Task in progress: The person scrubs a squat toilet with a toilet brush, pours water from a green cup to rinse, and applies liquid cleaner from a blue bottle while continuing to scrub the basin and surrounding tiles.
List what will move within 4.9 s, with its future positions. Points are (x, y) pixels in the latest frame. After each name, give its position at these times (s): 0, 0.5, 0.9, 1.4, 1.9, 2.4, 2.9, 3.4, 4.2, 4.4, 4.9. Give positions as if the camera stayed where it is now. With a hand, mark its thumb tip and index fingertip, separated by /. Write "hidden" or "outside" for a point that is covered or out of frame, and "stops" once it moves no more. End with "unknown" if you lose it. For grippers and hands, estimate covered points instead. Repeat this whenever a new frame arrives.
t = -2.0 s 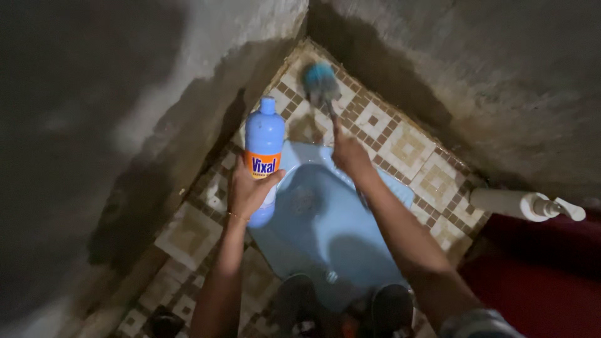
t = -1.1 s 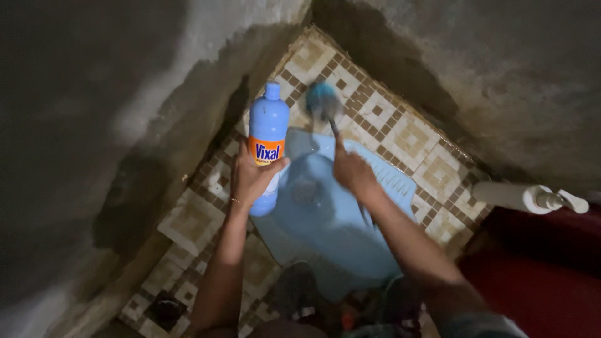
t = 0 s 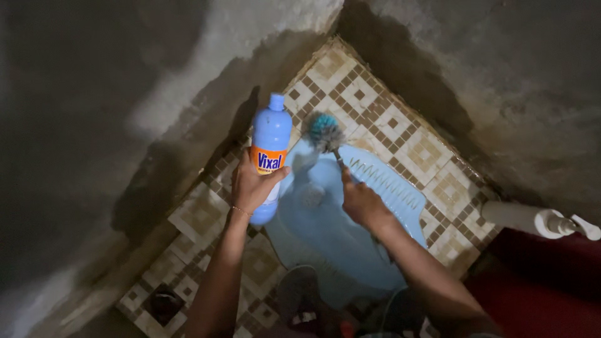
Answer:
toilet brush with teal and grey bristles: (337, 155) (329, 150) (313, 124) (312, 122) (320, 108) (338, 119) (341, 151) (344, 147) (366, 126) (366, 117) (373, 114)
right hand: (351, 183)/(346, 151) (349, 183)/(340, 152) (333, 163)/(322, 133) (330, 155)/(322, 129) (332, 143)/(329, 116) (347, 154)/(346, 125) (350, 177)/(350, 148) (351, 183)/(353, 154) (367, 162)/(373, 136) (363, 157)/(373, 129) (369, 148)/(376, 125)

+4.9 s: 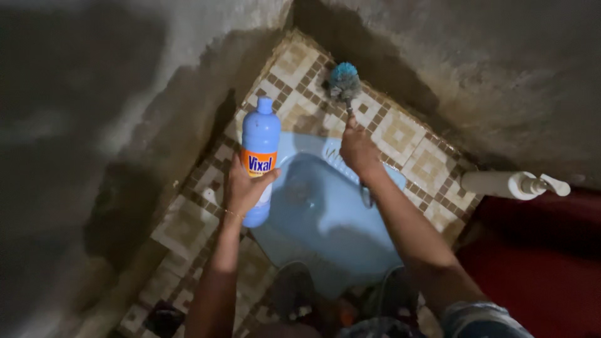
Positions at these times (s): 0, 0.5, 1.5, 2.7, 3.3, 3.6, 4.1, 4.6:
toilet brush with teal and grey bristles: (349, 107) (332, 98) (326, 145) (318, 138) (305, 133) (328, 92) (335, 77) (338, 77)
right hand: (350, 141)/(354, 118) (337, 128)/(337, 107) (335, 174)/(333, 147) (335, 163)/(328, 134) (334, 157)/(320, 137) (340, 113)/(332, 104) (343, 98)/(335, 82) (345, 100)/(340, 89)

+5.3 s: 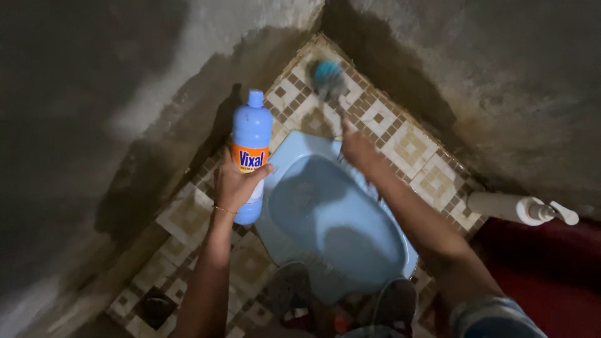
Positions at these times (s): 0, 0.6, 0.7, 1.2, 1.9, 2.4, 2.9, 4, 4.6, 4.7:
toilet brush with teal and grey bristles: (338, 106) (314, 124) (315, 151) (316, 158) (321, 158) (323, 144) (333, 97) (361, 113) (368, 119) (355, 132)
right hand: (351, 142)/(345, 116) (335, 155)/(325, 127) (336, 180)/(324, 154) (332, 182)/(325, 153) (333, 177)/(331, 154) (332, 172)/(332, 139) (335, 130)/(337, 100) (359, 142)/(364, 117) (367, 148)/(371, 126) (356, 162)/(360, 140)

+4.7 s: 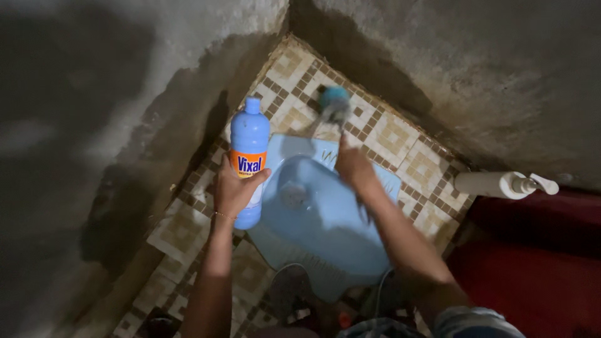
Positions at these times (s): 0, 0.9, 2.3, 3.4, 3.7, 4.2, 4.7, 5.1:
toilet brush with teal and grey bristles: (340, 129) (331, 127) (325, 76) (314, 123) (315, 83) (314, 80) (323, 91) (303, 134)
right hand: (345, 157)/(346, 135) (342, 159)/(341, 135) (348, 105)/(342, 94) (326, 153)/(323, 127) (323, 111)/(317, 87) (325, 104)/(317, 80) (331, 121)/(324, 97) (325, 148)/(316, 136)

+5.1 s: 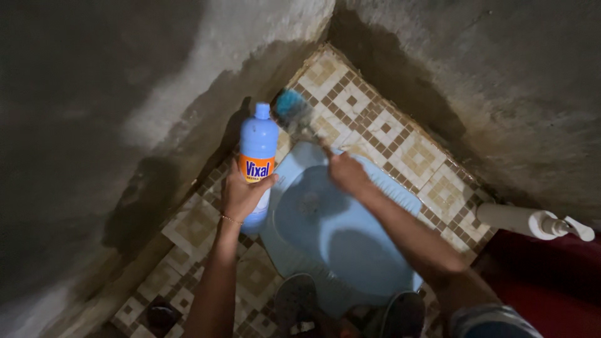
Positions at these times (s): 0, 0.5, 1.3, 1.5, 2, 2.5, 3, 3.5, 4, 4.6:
blue Vixal cleaner bottle: (256, 169) (256, 166) (261, 168) (258, 171) (257, 171) (258, 168) (258, 172) (254, 176) (255, 188) (262, 218)
toilet brush with teal and grey bristles: (316, 137) (305, 140) (322, 126) (346, 89) (315, 147) (335, 157) (335, 157) (334, 144) (342, 114) (381, 115)
left hand: (276, 176)/(252, 156) (276, 174)/(252, 154) (280, 176)/(256, 157) (278, 178)/(253, 156) (278, 177)/(253, 158) (277, 177)/(252, 157) (277, 180)/(253, 160) (276, 184)/(251, 163) (273, 199)/(248, 179) (275, 237)/(250, 215)
right hand: (336, 155)/(329, 141) (330, 167)/(317, 144) (340, 149)/(332, 133) (354, 116)/(349, 101) (343, 177)/(328, 149) (363, 191)/(345, 160) (352, 185)/(342, 156) (348, 177)/(343, 147) (357, 145)/(352, 116) (397, 139)/(387, 120)

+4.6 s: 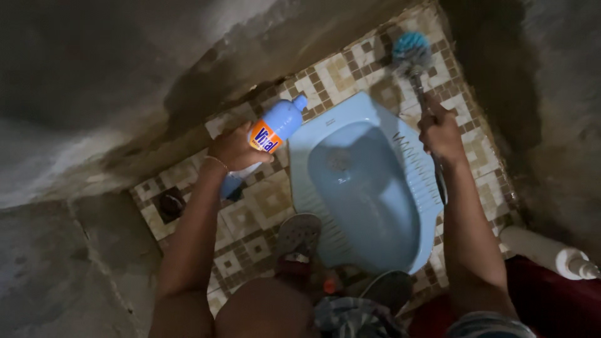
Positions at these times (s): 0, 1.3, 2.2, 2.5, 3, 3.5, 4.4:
blue Vixal cleaner bottle: (266, 140) (262, 133) (259, 138) (258, 146) (253, 126) (250, 117) (236, 109)
toilet brush with teal and grey bristles: (419, 86) (325, 137) (349, 117) (357, 87) (321, 98) (309, 103) (310, 99)
left hand: (270, 160)/(256, 134) (274, 152)/(262, 127) (278, 157)/(254, 137) (272, 159)/(253, 139) (264, 143)/(242, 122) (260, 132)/(247, 110) (249, 124)/(240, 106)
right hand: (424, 115)/(424, 95) (345, 169)/(337, 148) (367, 132)/(355, 117) (368, 111)/(361, 90) (334, 130)/(331, 104) (326, 127)/(331, 101) (304, 121)/(313, 101)

